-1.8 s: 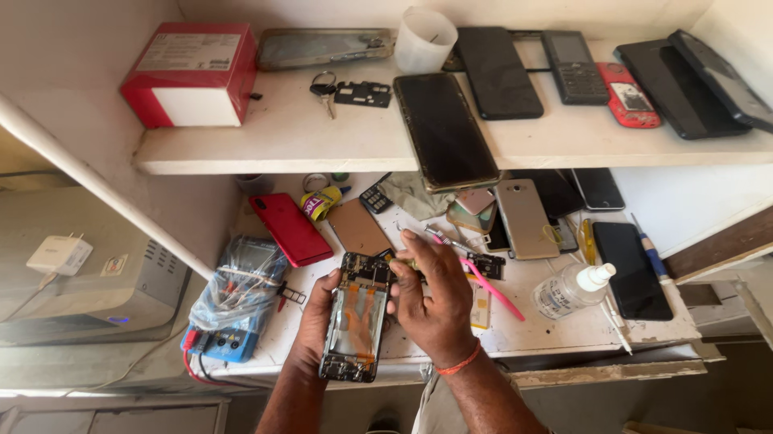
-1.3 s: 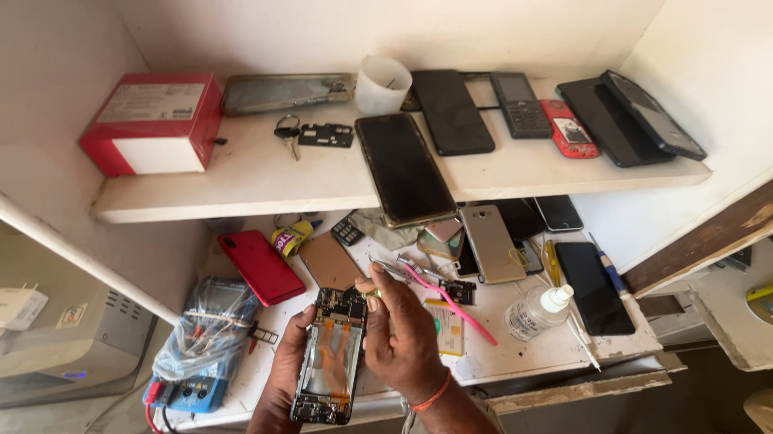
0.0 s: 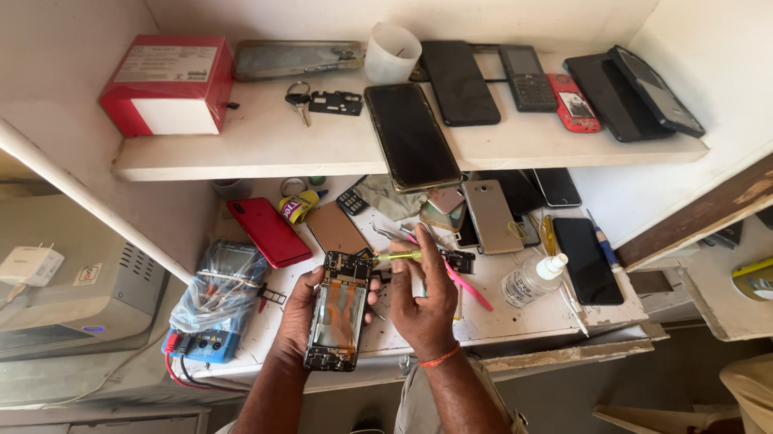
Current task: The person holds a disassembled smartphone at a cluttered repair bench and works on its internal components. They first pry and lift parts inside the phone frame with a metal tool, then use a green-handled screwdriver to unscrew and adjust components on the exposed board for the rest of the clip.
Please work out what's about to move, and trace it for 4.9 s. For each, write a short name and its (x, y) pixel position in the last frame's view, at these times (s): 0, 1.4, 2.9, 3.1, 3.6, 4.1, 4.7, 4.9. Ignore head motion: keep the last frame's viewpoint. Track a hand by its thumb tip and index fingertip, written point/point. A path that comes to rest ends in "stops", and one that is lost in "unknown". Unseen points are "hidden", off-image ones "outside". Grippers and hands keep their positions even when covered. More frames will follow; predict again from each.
disassembled smartphone: (338, 311) (348, 293) (346, 312) (347, 311) (348, 310) stops
green-handled screwdriver: (403, 256) (389, 248) (410, 280) (411, 275) (413, 274) (400, 274) stops
left hand: (319, 267)/(365, 263) (324, 254)/(367, 253) (326, 268)/(372, 265) (330, 268)/(373, 263) (327, 265)/(373, 263) (337, 267)/(369, 265) stops
right hand: (396, 262)/(419, 226) (395, 251)/(390, 218) (406, 282)/(408, 263) (408, 277)/(413, 252) (410, 274)/(414, 265) (400, 277)/(404, 269) stops

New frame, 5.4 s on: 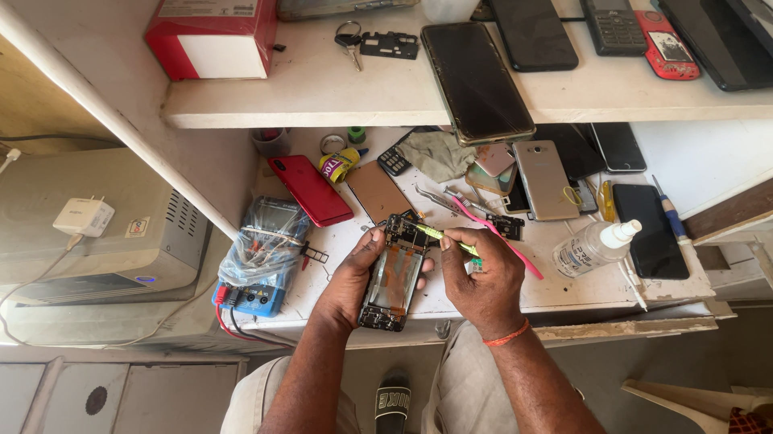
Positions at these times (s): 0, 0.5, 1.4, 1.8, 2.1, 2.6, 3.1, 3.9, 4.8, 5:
green-handled screwdriver: (448, 240) (449, 238) (445, 239) (445, 240) (443, 223) (444, 217) (443, 222) (441, 221) (445, 225) (448, 224)
right hand: (445, 240)/(452, 234) (447, 239)/(453, 234) (444, 240)/(449, 233) (444, 240)/(447, 233) (439, 227)/(439, 215) (433, 213)/(446, 222) (433, 223)/(438, 216) (432, 223)/(439, 216) (433, 213)/(437, 210) (437, 213)/(441, 199)

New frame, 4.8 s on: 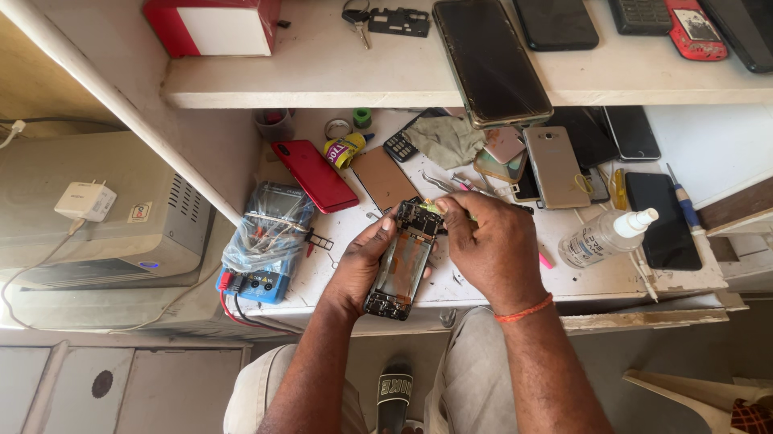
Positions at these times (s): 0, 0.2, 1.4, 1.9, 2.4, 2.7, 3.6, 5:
right hand: (440, 201)/(445, 198) (445, 201)/(449, 186) (454, 202)/(468, 221) (446, 214)/(453, 213) (457, 220)/(447, 205) (453, 207)/(465, 218) (441, 201)/(446, 198) (452, 205)/(456, 199)

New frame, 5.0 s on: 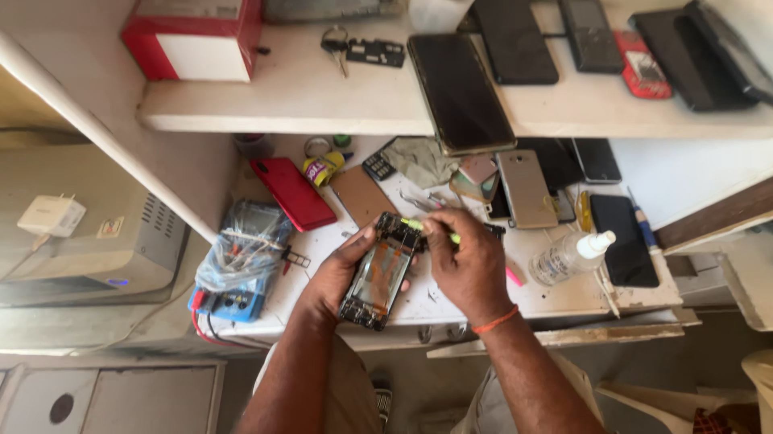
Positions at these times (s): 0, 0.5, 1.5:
green-handled screwdriver: (435, 231) (449, 229) (435, 213)
right hand: (428, 224)/(432, 218) (439, 231)/(452, 209) (427, 221)/(447, 180)

